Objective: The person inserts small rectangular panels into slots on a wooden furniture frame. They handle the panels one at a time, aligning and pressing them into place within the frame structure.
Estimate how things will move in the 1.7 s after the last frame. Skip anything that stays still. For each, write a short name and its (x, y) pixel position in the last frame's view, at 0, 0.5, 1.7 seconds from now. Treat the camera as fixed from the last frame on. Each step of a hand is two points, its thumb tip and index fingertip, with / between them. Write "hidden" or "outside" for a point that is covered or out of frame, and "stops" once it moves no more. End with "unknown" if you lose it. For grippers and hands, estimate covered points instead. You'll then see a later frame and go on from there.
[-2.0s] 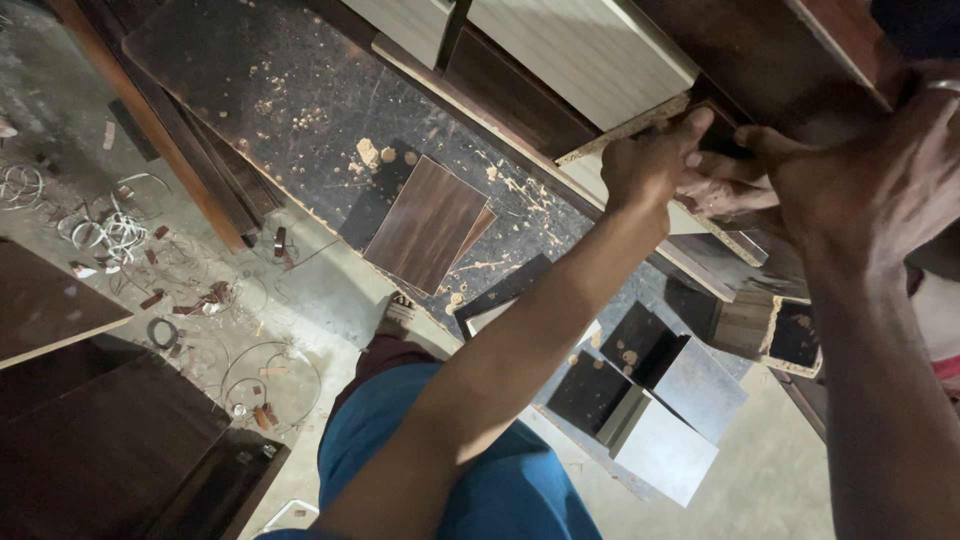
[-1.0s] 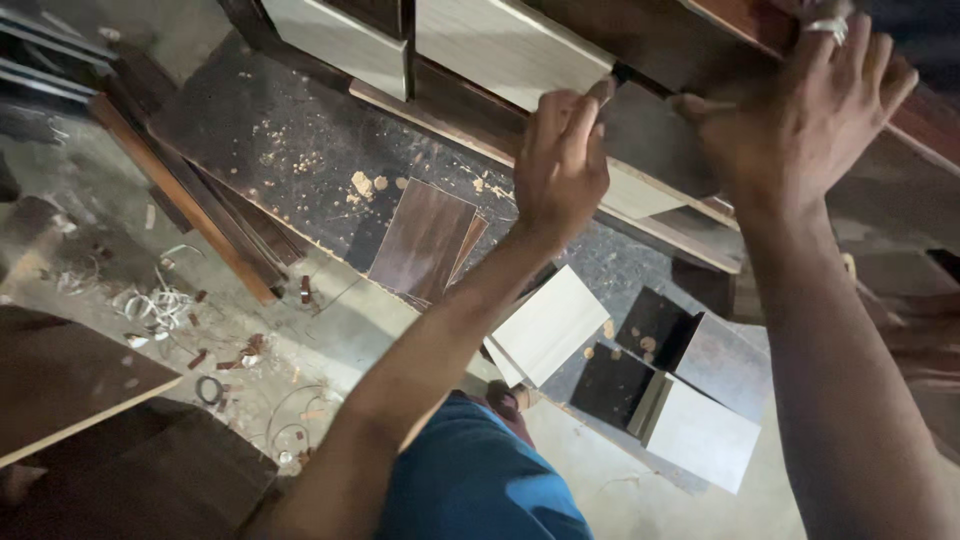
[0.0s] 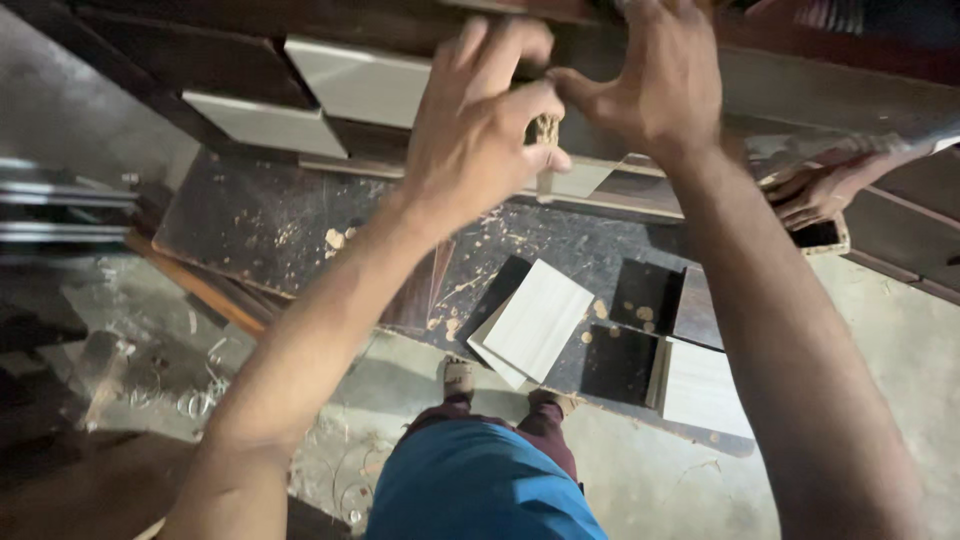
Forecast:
short chipboard strip: (546, 153) (578, 156) (608, 125)
long pale chipboard strip: hidden (609, 155) (606, 245)
left hand: (563, 164)/(545, 122) (591, 125)/(597, 95) (626, 127)/(654, 86)
right hand: (578, 76)/(598, 10) (660, 152)/(640, 163) (592, 150)/(601, 138)

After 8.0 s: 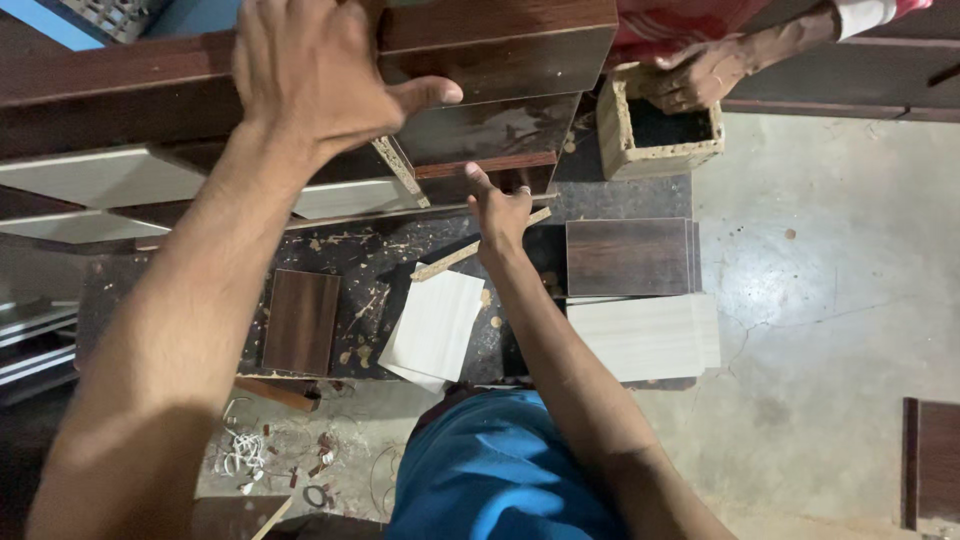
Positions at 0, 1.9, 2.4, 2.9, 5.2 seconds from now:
right hand: (472, 168)/(495, 164) (489, 173)/(476, 184) (486, 172)/(468, 181) (478, 165)/(461, 180) (467, 188)/(466, 217)

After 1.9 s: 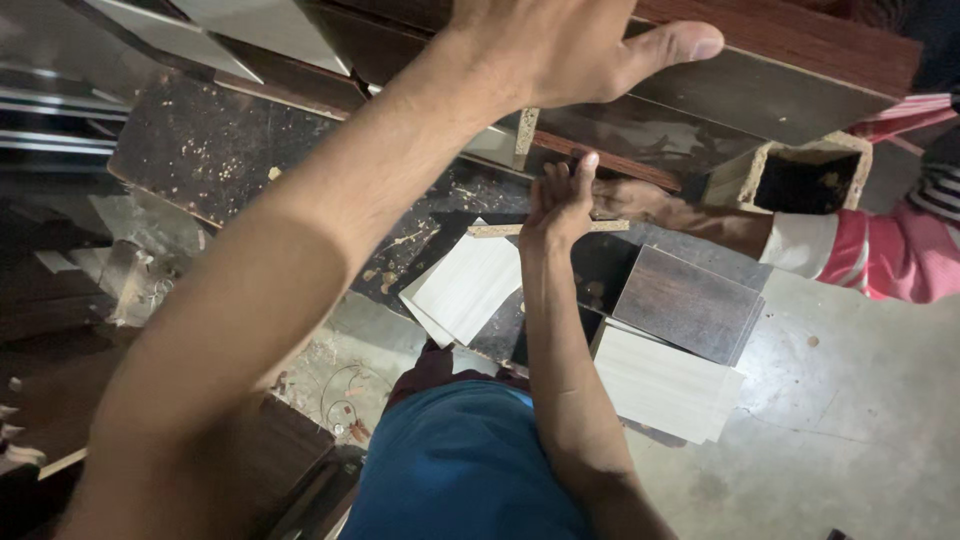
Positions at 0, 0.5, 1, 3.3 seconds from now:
reddish-brown trim strip: (606, 160) (595, 157) (607, 149) (583, 164)
right hand: (594, 162)/(567, 166) (592, 160)/(563, 160) (589, 150)/(556, 156) (569, 168)/(548, 195)

